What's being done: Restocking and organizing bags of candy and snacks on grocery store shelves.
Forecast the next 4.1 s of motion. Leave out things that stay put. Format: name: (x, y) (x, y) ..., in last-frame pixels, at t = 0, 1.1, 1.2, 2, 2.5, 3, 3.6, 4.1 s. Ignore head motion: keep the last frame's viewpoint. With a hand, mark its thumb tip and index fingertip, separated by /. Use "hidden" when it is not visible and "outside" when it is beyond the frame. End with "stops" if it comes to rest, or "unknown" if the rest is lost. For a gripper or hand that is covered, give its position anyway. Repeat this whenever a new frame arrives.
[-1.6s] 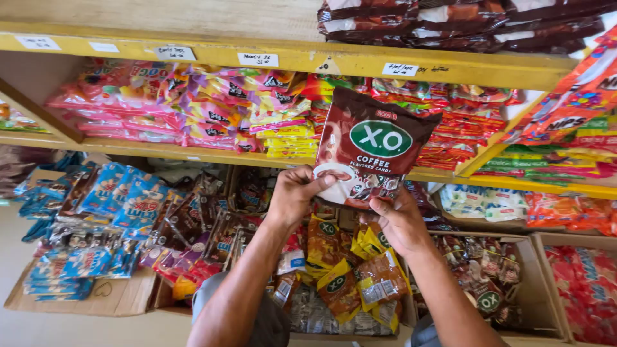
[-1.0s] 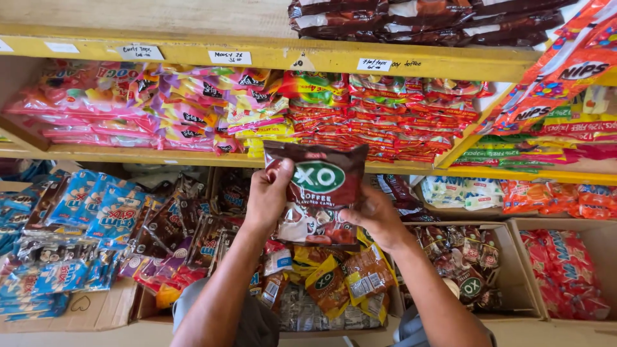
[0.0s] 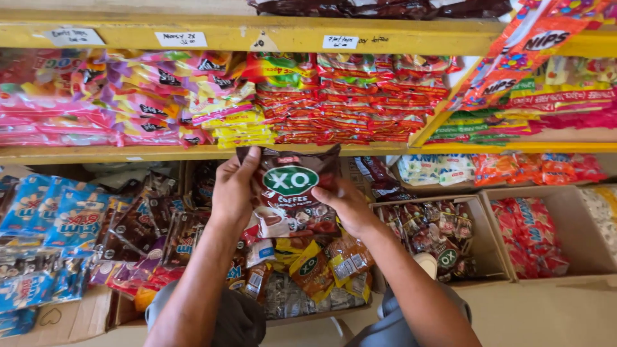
brown X.O. coffee candy bag: (290, 194) (316, 165) (323, 159) outside outside outside outside hidden
left hand: (253, 149)/(260, 171) (295, 172)/(300, 175) (301, 174)/(292, 159) outside outside outside outside (326, 110)/(325, 79)
right hand: (315, 193)/(310, 185) (347, 167)/(331, 165) (348, 166)/(339, 162) (323, 4)/outside outside outside outside (333, 117)/(336, 92)

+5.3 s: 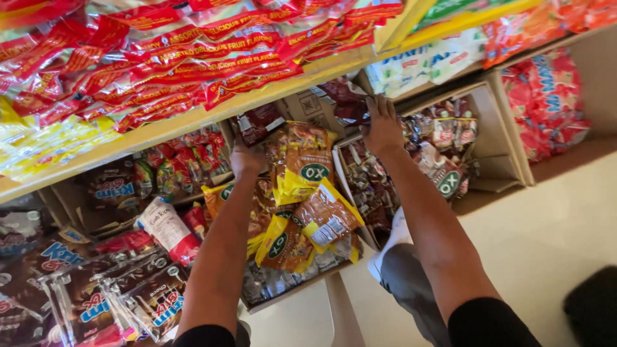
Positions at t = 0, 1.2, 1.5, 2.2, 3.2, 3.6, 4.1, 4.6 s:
brown X.O. coffee candy bag: (258, 124) (262, 176) (188, 253) outside outside outside outside outside
left hand: (261, 147)/(244, 141) (236, 160)/(249, 171) (167, 227)/(168, 196) (113, 329)/(129, 317) (104, 345)/(80, 312) outside outside outside
right hand: (364, 128)/(370, 96) (283, 169)/(286, 135) (251, 156)/(243, 128) (199, 284)/(203, 237) outside/(136, 263) outside/(156, 319) (147, 342)/(166, 260) (162, 318)/(164, 254)

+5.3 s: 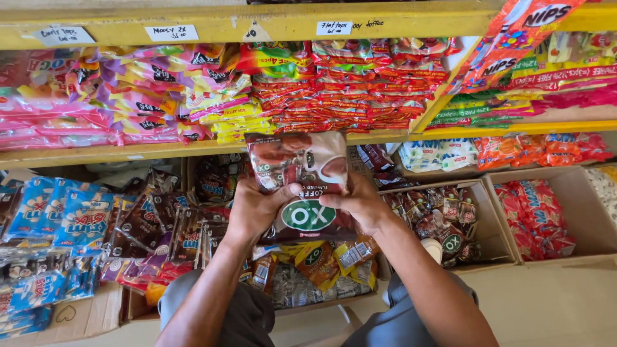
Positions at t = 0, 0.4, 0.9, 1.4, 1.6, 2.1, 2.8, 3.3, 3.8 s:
brown X.O. coffee candy bag: (301, 186) (315, 179) (314, 173) (310, 166) (306, 179) (346, 137) (382, 159) (381, 154) (366, 161)
left hand: (299, 189)/(298, 184) (303, 196)/(303, 191) (301, 195)/(303, 178) (287, 183)/(289, 165) (281, 182)/(285, 165) (293, 179)/(292, 169) (360, 189)/(366, 171) (337, 168)/(340, 159) (343, 178)/(344, 150)
right hand: (321, 203)/(322, 175) (343, 172)/(343, 171) (335, 186)/(325, 158) (344, 168)/(326, 160) (334, 175)/(323, 176) (381, 169)/(384, 130) (419, 203)/(432, 155) (411, 183)/(421, 159) (411, 181)/(403, 159)

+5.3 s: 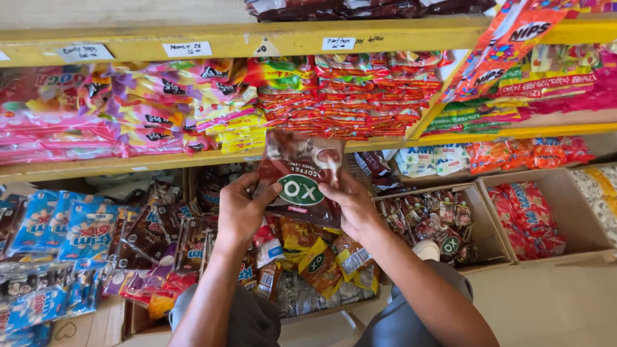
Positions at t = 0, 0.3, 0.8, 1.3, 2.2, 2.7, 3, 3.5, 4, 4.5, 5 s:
brown X.O. coffee candy bag: (301, 177) (313, 170) outside outside outside outside outside hidden hidden hidden hidden
left hand: (277, 189)/(272, 179) (306, 215)/(283, 164) (417, 2)/outside outside outside outside outside (397, 143)/(395, 131) (318, 238)/(315, 236) (304, 258)/(303, 255) (321, 240)/(318, 240)
right hand: (322, 189)/(322, 169) (335, 176)/(329, 166) outside outside outside outside outside (405, 154)/(409, 146) (374, 220)/(379, 216) (384, 183)/(391, 181) (400, 194)/(399, 195)

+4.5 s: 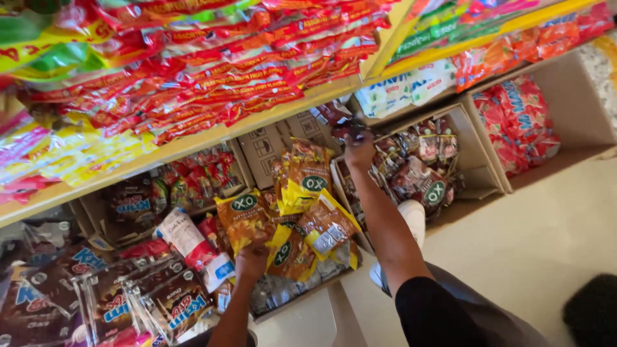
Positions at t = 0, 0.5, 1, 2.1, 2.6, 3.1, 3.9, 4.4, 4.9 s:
brown X.O. coffee candy bag: (351, 132) (350, 152) (260, 276) hidden outside outside hidden outside outside
left hand: (266, 249)/(265, 244) (280, 229)/(277, 227) (270, 212)/(270, 205) (193, 270)/(184, 259) (125, 228)/(178, 231) (181, 229)/(199, 240) (206, 249)/(201, 238) (95, 246)/(90, 221) (76, 246)/(94, 212)
right hand: (345, 136)/(354, 132) (367, 146)/(366, 147) (317, 186)/(309, 177) (247, 245)/(248, 225) (235, 255)/(233, 236) (255, 201)/(249, 193) (243, 260)/(235, 226) (250, 224)/(243, 208) (260, 202)/(234, 209)

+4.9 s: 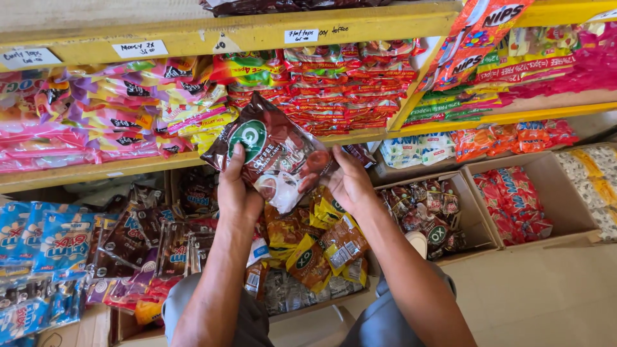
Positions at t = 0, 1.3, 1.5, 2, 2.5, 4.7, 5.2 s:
brown X.O. coffee candy bag: (270, 154) (293, 166) (280, 179) (295, 191) (306, 177) hidden hidden
left hand: (237, 146)/(245, 134) (260, 154)/(265, 150) (246, 147)/(257, 149) (254, 147)/(275, 160) (272, 161)/(285, 160) unknown
right hand: (335, 147)/(316, 153) (364, 158)/(337, 165) (327, 188)/(312, 186) (306, 188)/(300, 175) (325, 164)/(314, 163) unknown

